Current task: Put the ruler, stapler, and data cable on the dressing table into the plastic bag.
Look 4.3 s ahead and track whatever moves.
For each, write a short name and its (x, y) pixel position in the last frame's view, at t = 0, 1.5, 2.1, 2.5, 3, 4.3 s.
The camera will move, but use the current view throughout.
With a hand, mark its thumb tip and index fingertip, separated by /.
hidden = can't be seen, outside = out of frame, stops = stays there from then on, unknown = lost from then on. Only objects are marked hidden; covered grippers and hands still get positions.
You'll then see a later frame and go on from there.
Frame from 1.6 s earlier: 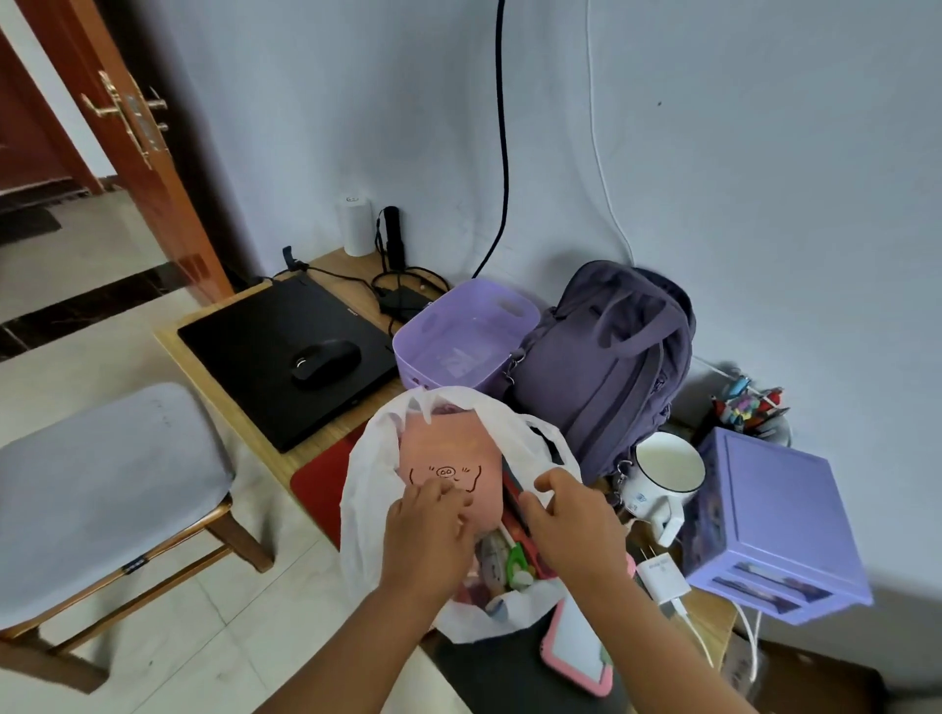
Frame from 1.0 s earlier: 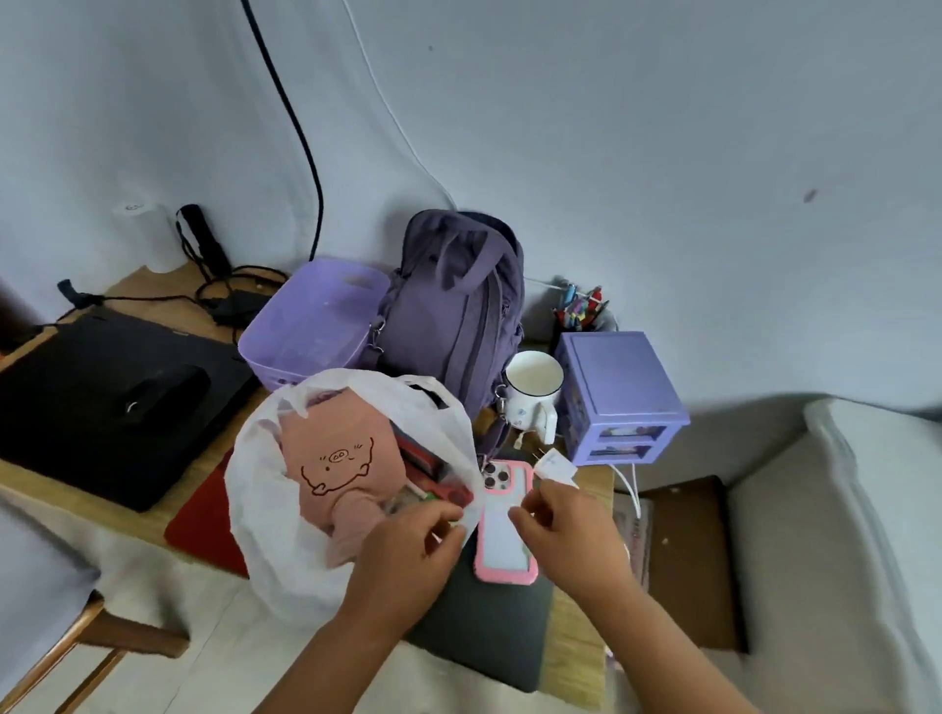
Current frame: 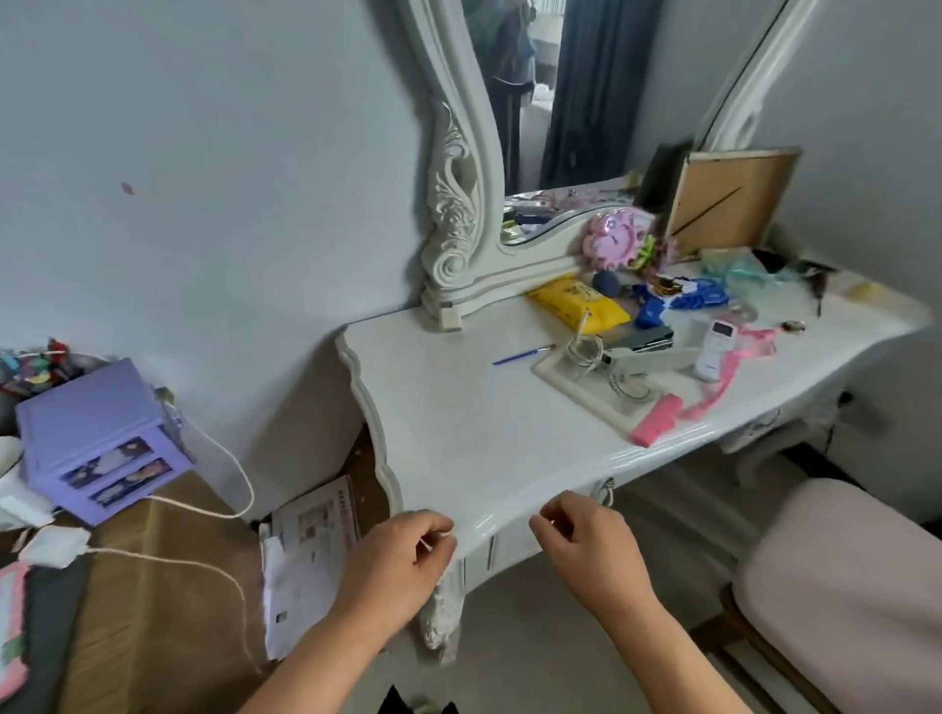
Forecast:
green and cream stapler: (642, 346) (650, 342) (615, 313) (579, 340) (549, 370) outside
clear triangle ruler: (630, 386) (630, 386) (630, 386) (613, 387) (619, 385) outside
left hand: (454, 535)/(458, 520) (658, 370)/(641, 326) (623, 336)/(595, 292) (591, 360)/(554, 318) (568, 387)/(518, 349) outside
right hand: (535, 511)/(542, 522) (672, 356)/(674, 353) (637, 362)/(634, 355) (616, 405)/(616, 374) (621, 379)/(627, 368) outside

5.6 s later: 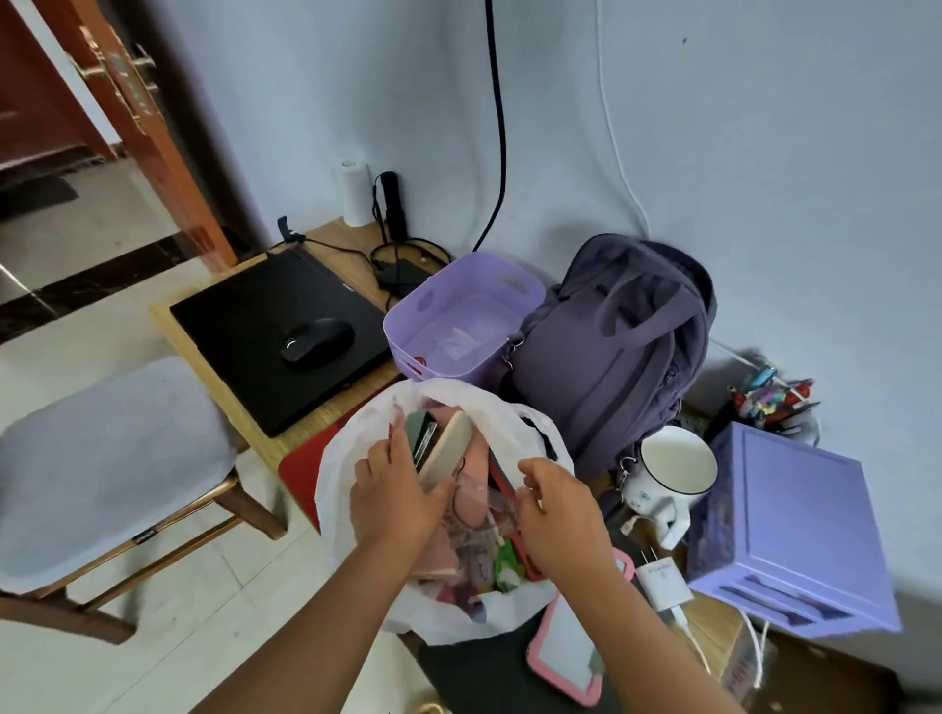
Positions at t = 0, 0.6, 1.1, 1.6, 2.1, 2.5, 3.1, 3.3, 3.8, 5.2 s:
left hand: (450, 467)/(394, 410) (453, 500)/(449, 477) outside/(605, 702) outside unknown
right hand: (525, 482)/(517, 455) (535, 502)/(544, 477) outside outside unknown

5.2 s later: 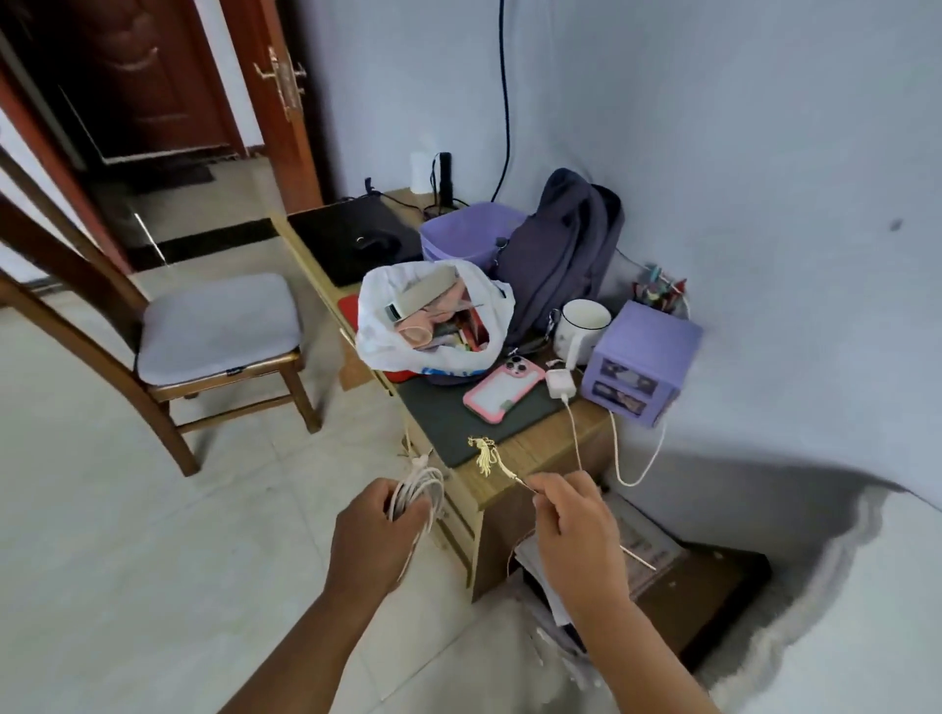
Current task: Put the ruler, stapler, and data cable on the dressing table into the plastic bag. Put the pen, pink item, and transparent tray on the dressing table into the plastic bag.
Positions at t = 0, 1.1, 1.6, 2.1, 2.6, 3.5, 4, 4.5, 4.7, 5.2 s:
coiled white data cable: (417, 498) (439, 273) (447, 295) stops
gold hairpin: (530, 486) (489, 293) (470, 281) (416, 293) (428, 272) hidden hidden hidden hidden hidden
left hand: (427, 490)/(415, 501) (444, 273)/(434, 271) (426, 275)/(426, 273) (400, 266)/(405, 264) (437, 274)/(439, 274) (733, 688)/(756, 690) outside outside outside outside
right hand: (539, 490)/(521, 476) (502, 297)/(493, 297) (473, 290)/(472, 292) (435, 273)/(439, 278) (473, 301)/(479, 305) outside outside outside outside outside

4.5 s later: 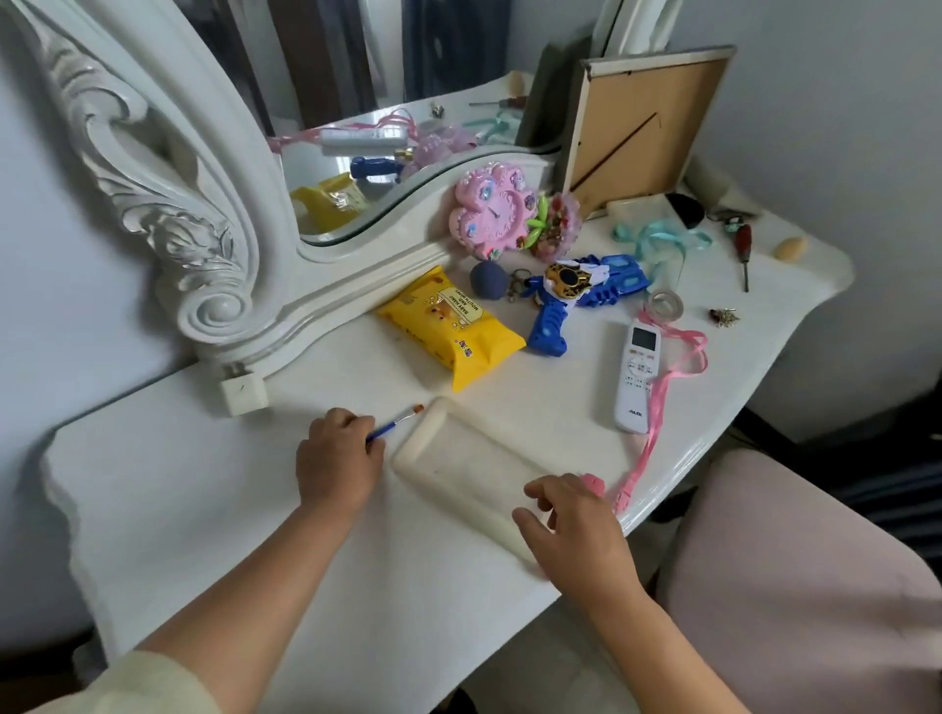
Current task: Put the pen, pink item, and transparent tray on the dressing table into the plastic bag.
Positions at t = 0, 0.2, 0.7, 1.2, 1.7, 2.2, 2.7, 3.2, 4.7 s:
blue paintbrush: (383, 428) (387, 421) (508, 442) (535, 455) (491, 435) (436, 529) outside outside hidden
clear pouch with pink clasp and strap: (478, 476) (478, 476) (511, 498) (497, 521) (508, 448) (511, 629) outside outside hidden
left hand: (374, 439)/(368, 428) (370, 433)/(365, 437) (513, 452)/(509, 431) (540, 482)/(527, 455) (509, 428)/(488, 448) (456, 487)/(482, 531) outside outside unknown
right hand: (517, 501)/(522, 481) (533, 478)/(536, 457) (609, 455)/(585, 427) (645, 477)/(628, 472) (596, 425)/(599, 411) (518, 532)/(507, 550) (418, 574)/(379, 571) outside unknown

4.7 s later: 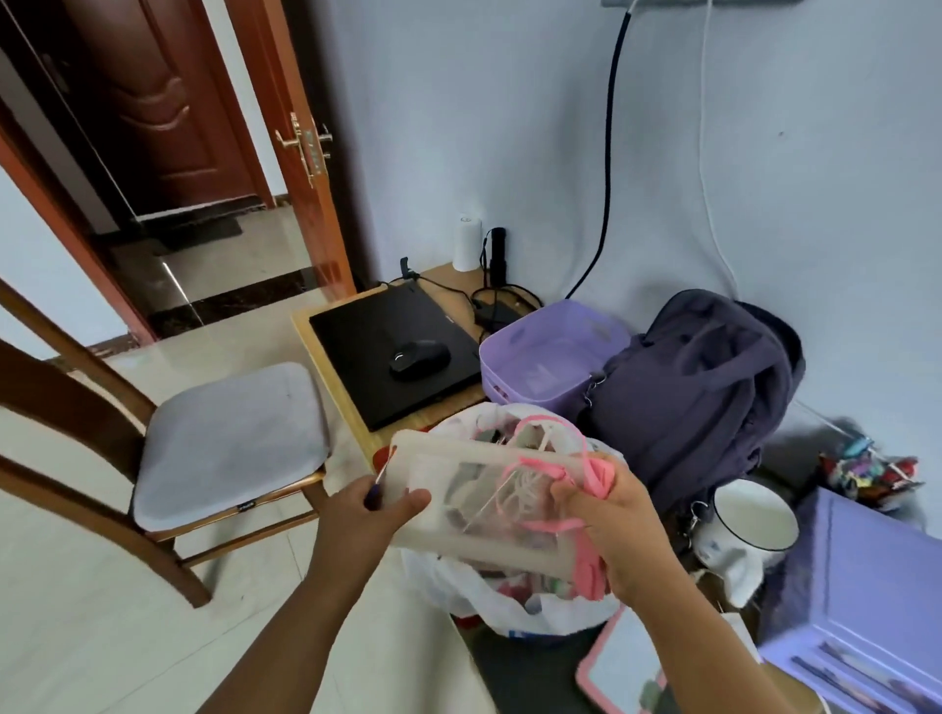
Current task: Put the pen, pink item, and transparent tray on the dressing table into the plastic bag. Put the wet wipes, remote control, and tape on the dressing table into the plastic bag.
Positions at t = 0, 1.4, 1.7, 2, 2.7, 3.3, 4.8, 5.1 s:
blue paintbrush: (378, 483) (502, 416) (538, 427) (570, 471) (564, 460) (564, 460) hidden hidden
clear pouch with pink clasp and strap: (493, 508) (527, 511) (527, 519) (523, 515) (508, 491) (522, 497) (516, 492) (516, 492)
white plastic bag: (508, 530) (508, 530) (508, 530) (508, 530) (495, 507) (497, 503) outside outside
left hand: (427, 487)/(398, 481) (501, 436)/(505, 403) (532, 423)/(544, 414) (562, 456)/(597, 460) (549, 575)/(588, 526) (563, 567)/(592, 505) outside outside
right hand: (551, 483)/(556, 471) (598, 509)/(618, 546) (583, 489)/(599, 486) (601, 493)/(618, 491) (620, 586)/(622, 594) (689, 610)/(694, 580) outside unknown

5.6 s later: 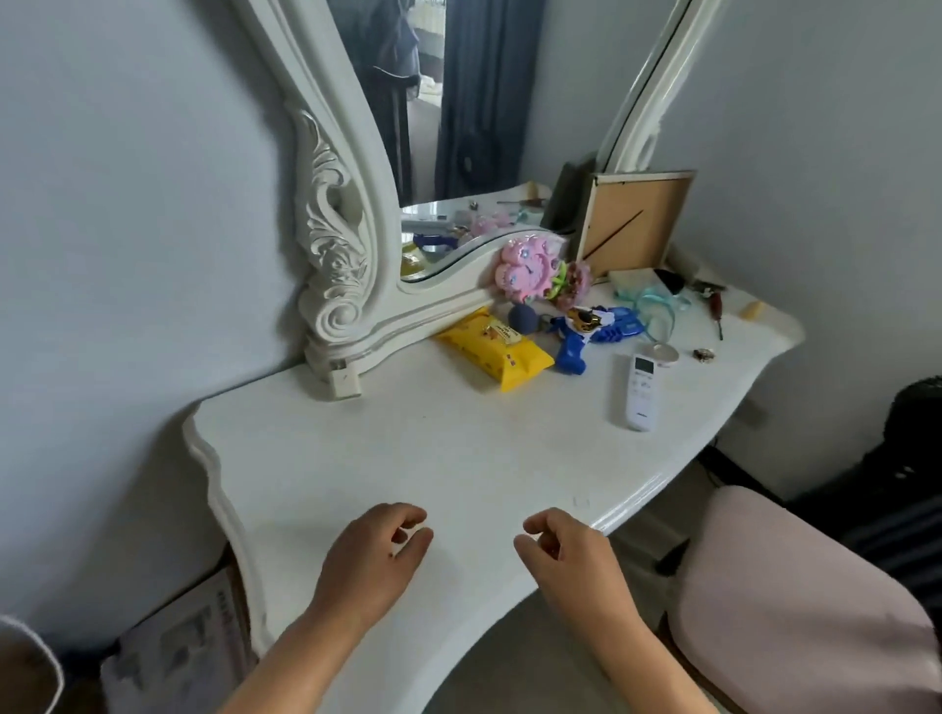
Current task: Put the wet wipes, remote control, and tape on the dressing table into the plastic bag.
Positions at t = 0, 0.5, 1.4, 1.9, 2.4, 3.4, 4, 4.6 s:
white charger plug: (344, 381) (344, 381) (424, 379) (404, 413) outside hidden hidden hidden
yellow wet wipes pack: (495, 349) (495, 349) (487, 343) (477, 371) (220, 665) hidden hidden hidden
left hand: (427, 525)/(427, 508) (391, 390)/(352, 364) (437, 381)/(424, 360) (420, 414)/(407, 386) outside unknown
right hand: (522, 529)/(523, 518) (520, 436)/(520, 432) (480, 356)/(493, 321) (482, 385)/(473, 335) (241, 704)/(202, 589) unknown

